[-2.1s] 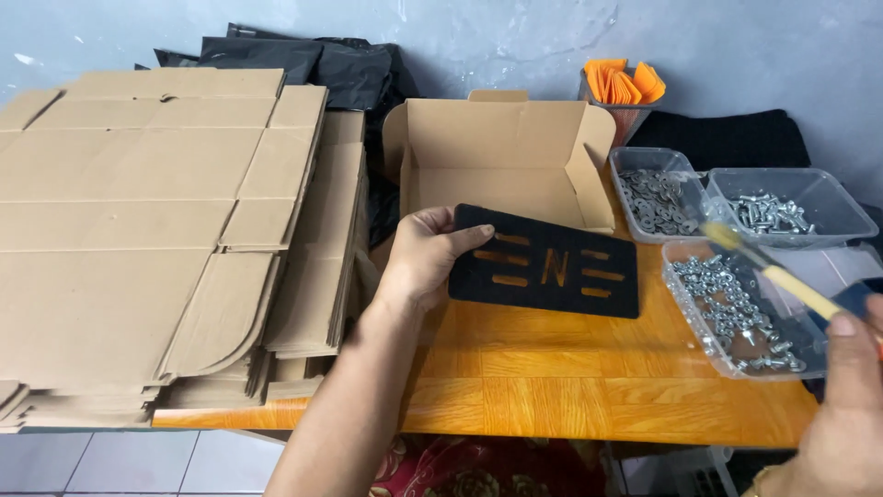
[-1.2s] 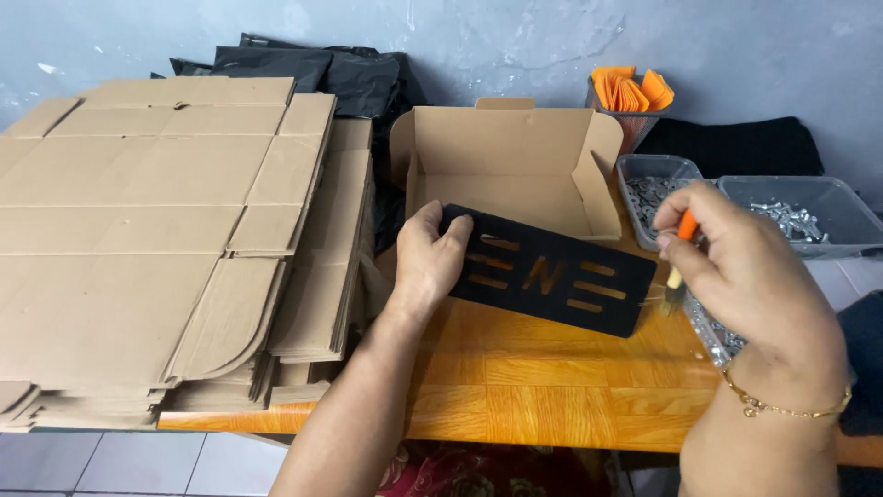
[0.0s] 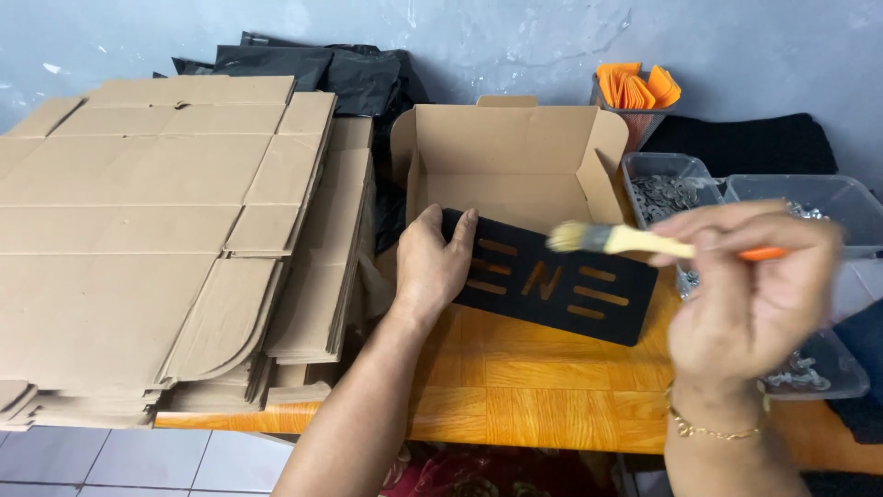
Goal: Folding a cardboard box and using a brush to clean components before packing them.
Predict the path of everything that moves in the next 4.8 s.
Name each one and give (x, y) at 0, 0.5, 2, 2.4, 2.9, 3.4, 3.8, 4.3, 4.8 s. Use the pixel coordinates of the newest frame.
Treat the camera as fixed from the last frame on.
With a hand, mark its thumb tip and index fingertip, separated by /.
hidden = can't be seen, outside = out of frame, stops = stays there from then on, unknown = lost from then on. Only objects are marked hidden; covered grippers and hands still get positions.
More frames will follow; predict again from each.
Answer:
paintbrush with orange-tipped handle: (660, 244) (631, 231) (608, 251) (570, 263) (632, 253) (667, 242) (687, 232) (640, 244) (696, 243)
left hand: (472, 209)/(442, 243) (446, 188)/(438, 239) (453, 207)/(435, 246) (450, 198)/(463, 238) (449, 214)/(439, 245) (444, 210)/(434, 243) stops
right hand: (710, 230)/(733, 240) (694, 222)/(721, 223) (649, 232)/(645, 241) (630, 256)/(634, 267) (687, 222)/(690, 242) (732, 204)/(721, 225) (756, 188)/(739, 211) (683, 217)/(660, 232) (739, 216)/(702, 213)

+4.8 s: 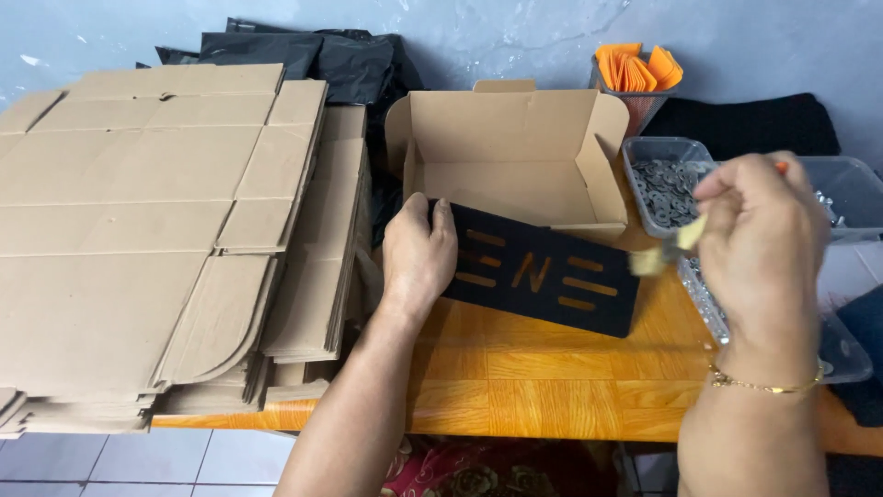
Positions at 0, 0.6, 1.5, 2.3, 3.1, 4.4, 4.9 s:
black slotted plate with N cutout and brown back: (530, 269) (532, 267) (530, 268) (525, 268) (546, 262) stops
paintbrush with orange-tipped handle: (700, 228) (656, 219) (653, 269) (608, 240) (549, 236) (533, 244) (542, 233)
left hand: (440, 199)/(430, 233) (444, 200)/(431, 232) (442, 201)/(432, 233) (439, 201)/(428, 232) (461, 201)/(462, 214) (437, 175)/(455, 216) (444, 178)/(459, 218)
right hand: (744, 199)/(705, 197) (721, 187)/(707, 214) (661, 238)/(645, 243) (650, 211)/(625, 216) (589, 243)/(593, 225) (567, 248)/(566, 235) (582, 239)/(579, 233)

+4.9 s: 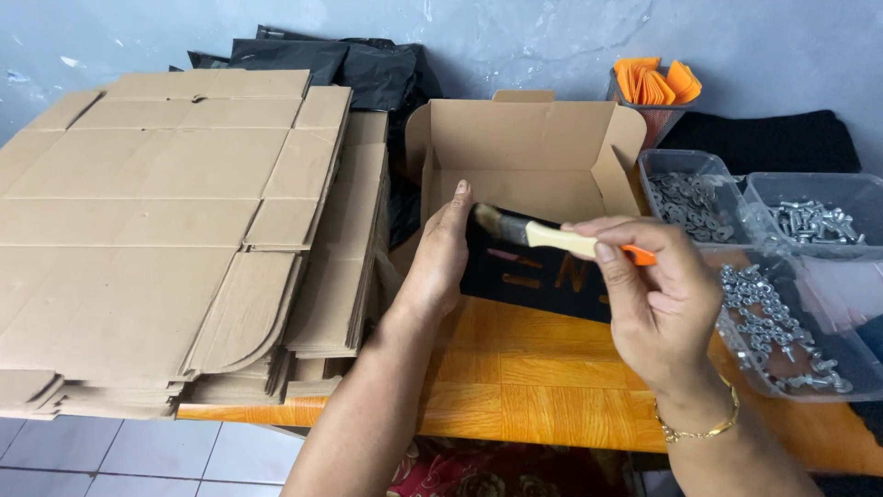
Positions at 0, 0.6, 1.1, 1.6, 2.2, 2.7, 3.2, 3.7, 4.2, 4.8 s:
paintbrush with orange-tipped handle: (563, 239) (562, 259) (587, 240) (589, 253) (703, 264) (717, 258) (730, 256) (729, 240) (769, 240) (717, 217)
left hand: (464, 184)/(478, 223) (473, 188)/(472, 224) (476, 190)/(466, 199) (488, 219)/(486, 225) (485, 221)/(482, 226) (474, 216)/(467, 220) (490, 215)/(452, 232) (491, 214)/(450, 231) (496, 214)/(456, 228) (513, 218)/(461, 233)
right hand: (602, 246)/(600, 240) (605, 252)/(608, 246) (627, 237)/(629, 233) (623, 248)/(660, 200) (683, 208)/(696, 244) (707, 199)/(710, 241) (717, 198)/(720, 230) (751, 178)/(734, 208) (818, 181)/(789, 217) (732, 204)/(722, 211)

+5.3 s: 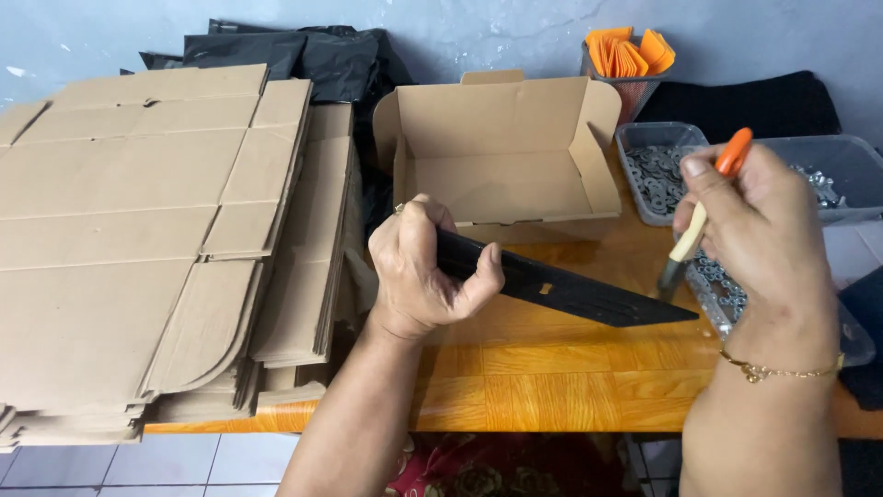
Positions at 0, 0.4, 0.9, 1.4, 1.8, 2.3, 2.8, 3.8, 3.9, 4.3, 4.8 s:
black slotted plate with N cutout and brown back: (546, 284) (545, 275) (517, 261) (514, 271) stops
paintbrush with orange-tipped handle: (698, 221) (692, 205) (603, 243) (591, 264) (576, 271) (588, 274) (618, 281) (660, 234) (631, 225) (649, 210) (626, 216)
left hand: (494, 244)/(443, 236) (494, 227)/(443, 223) (462, 206)/(425, 216) (449, 214)/(414, 222) (450, 214)/(414, 222) (446, 217)/(412, 223) (448, 214)/(413, 221) (452, 210)/(418, 220) stops
right hand: (691, 165)/(684, 168) (681, 164)/(679, 167) (609, 248)/(595, 247) (598, 266)/(574, 269) (578, 279)/(572, 277) (581, 287)/(578, 289) (598, 279)/(606, 287) (642, 209)/(649, 229) (632, 203)/(624, 206) (652, 176)/(653, 186) (626, 195)/(629, 196)

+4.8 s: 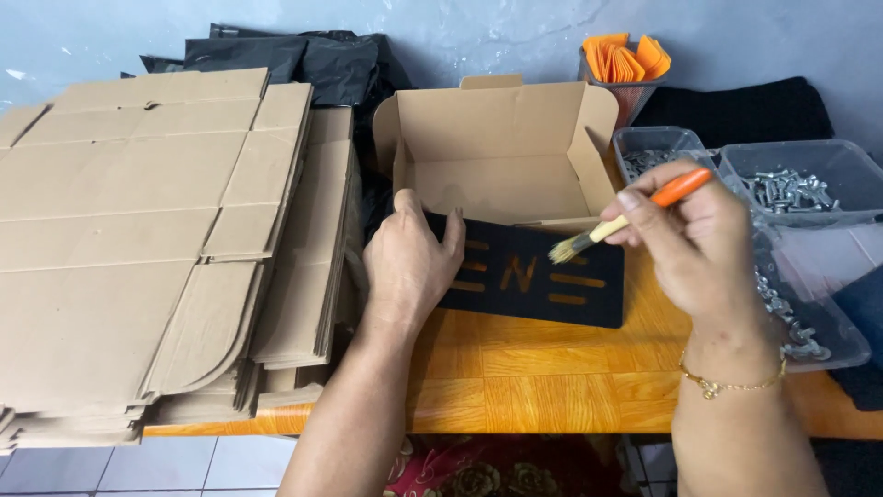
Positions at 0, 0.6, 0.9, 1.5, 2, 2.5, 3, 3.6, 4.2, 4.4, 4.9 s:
black slotted plate with N cutout and brown back: (516, 272) (515, 270) (516, 271) (524, 269) (526, 265) (533, 268) (529, 266) (531, 264) (532, 264) (530, 255) (528, 252)
paintbrush with orange-tipped handle: (625, 218) (647, 242) (617, 273) (573, 249) (564, 275) (579, 278) (551, 267) (495, 324) (584, 253) (549, 290) (556, 279)
left hand: (455, 211)/(420, 220) (454, 211)/(418, 219) (454, 210)/(419, 218) (441, 199)/(433, 218) (441, 191)/(430, 229) (433, 177)/(440, 229) (432, 177)/(446, 227) (423, 173)/(447, 223) (448, 197)/(445, 213) (452, 194)/(448, 207) (446, 190)/(445, 205)
right hand: (624, 198)/(628, 198) (623, 210)/(638, 232) (588, 252)/(605, 269) (571, 250)/(567, 254) (559, 269)/(554, 276) (573, 266)/(565, 275) (560, 263)/(543, 262) (483, 342)/(477, 324) (590, 237)/(579, 242) (546, 289)/(542, 286) (541, 277)/(543, 277)

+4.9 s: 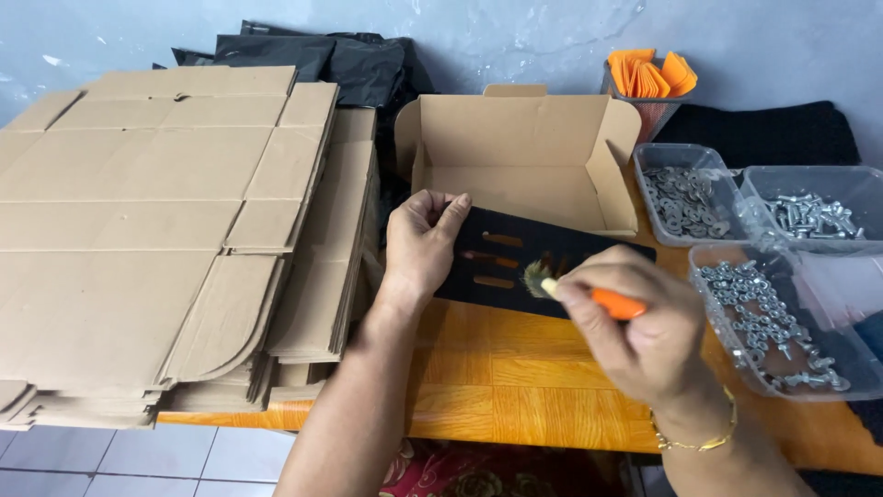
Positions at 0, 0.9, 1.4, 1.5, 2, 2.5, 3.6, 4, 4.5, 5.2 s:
black slotted plate with N cutout and brown back: (545, 264) (548, 263) (547, 264) (550, 263) (548, 263) (544, 265) (564, 276) (562, 251) (543, 260) (542, 266)
paintbrush with orange-tipped handle: (577, 293) (632, 244) (637, 247) (668, 232) (688, 234) (683, 258) (673, 259) (681, 287) (618, 315) (632, 260)
left hand: (467, 197)/(465, 212) (469, 198)/(464, 209) (469, 198)/(466, 209) (472, 200)/(468, 211) (468, 200)/(464, 211) (464, 200)/(460, 214) (489, 214)/(486, 219) (494, 217)/(479, 201) (453, 192)/(481, 204) (481, 231)/(482, 224)
right hand: (562, 289)/(564, 289) (636, 224)/(624, 239) (646, 228)/(624, 235) (682, 197)/(675, 211) (693, 191)/(703, 219) (676, 215)/(701, 264) (621, 242)/(605, 231) (596, 260)/(606, 252) (541, 302)/(556, 295) (669, 218)/(627, 226)

